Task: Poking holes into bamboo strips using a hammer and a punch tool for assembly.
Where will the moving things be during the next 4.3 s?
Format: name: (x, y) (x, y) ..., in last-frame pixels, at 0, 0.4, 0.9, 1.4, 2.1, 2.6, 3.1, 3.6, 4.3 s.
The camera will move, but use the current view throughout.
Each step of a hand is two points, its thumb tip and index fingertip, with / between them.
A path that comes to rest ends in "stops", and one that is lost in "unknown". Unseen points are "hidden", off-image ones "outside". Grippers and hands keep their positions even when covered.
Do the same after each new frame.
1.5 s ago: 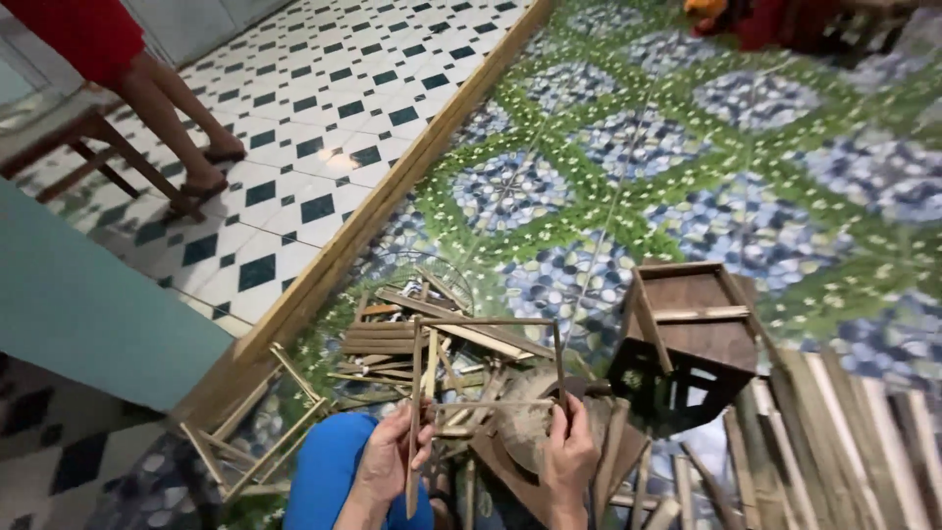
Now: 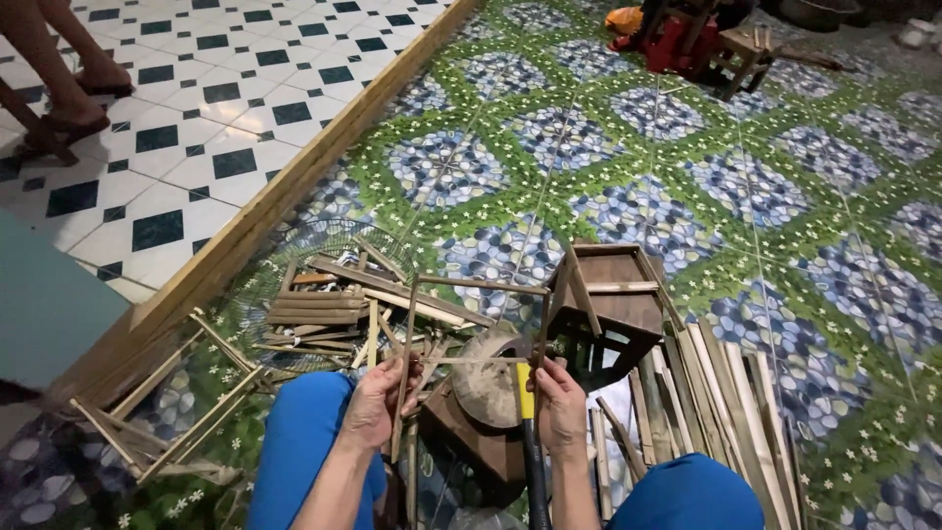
rectangular bamboo frame: (471, 330) (475, 333) (475, 341) (476, 344) (462, 362) (481, 362) (472, 357) (476, 352) (491, 333)
left hand: (403, 363)/(418, 358) (404, 363)/(420, 358) (405, 363)/(419, 362) (405, 361)/(420, 361) (425, 362)/(431, 373) (472, 359)/(476, 373) (471, 351)/(476, 360) (481, 343)/(480, 347) (476, 346)/(471, 348)
right hand: (537, 373)/(537, 356) (536, 377)/(535, 362) (537, 381)/(530, 374) (537, 378)/(527, 378) (499, 385)/(502, 380) (491, 388)/(490, 397) (480, 387)/(483, 396) (471, 395)/(476, 389) (479, 388)/(478, 386)

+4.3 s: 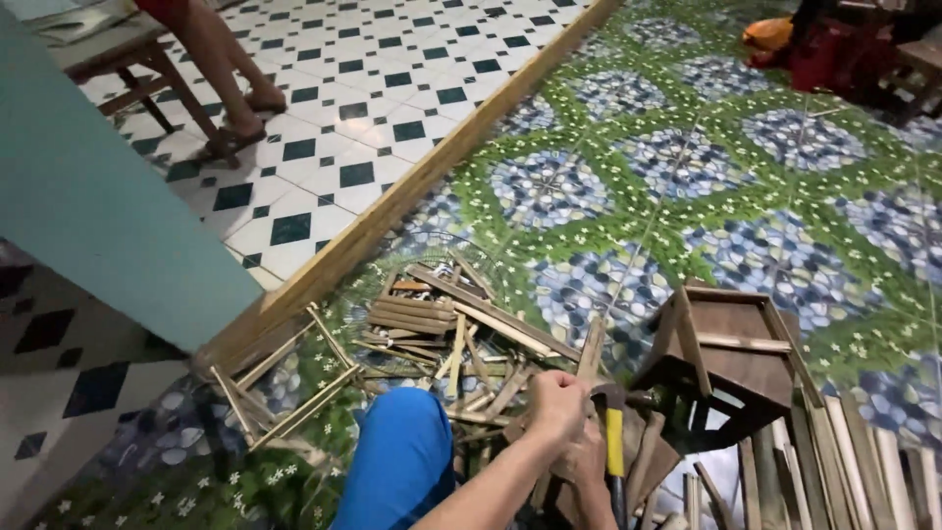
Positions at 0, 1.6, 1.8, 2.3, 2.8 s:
rectangular bamboo frame: (587, 377) (612, 365) (604, 385) (594, 384) (592, 387)
left hand: (573, 394)/(568, 396) (625, 374)/(606, 384) (601, 389)/(607, 395) (595, 404)/(605, 402) (588, 405)/(602, 399)
right hand: (564, 430)/(564, 428) (587, 402)/(599, 387) (599, 419)/(590, 408) (584, 422)/(607, 384) (583, 425)/(608, 385)

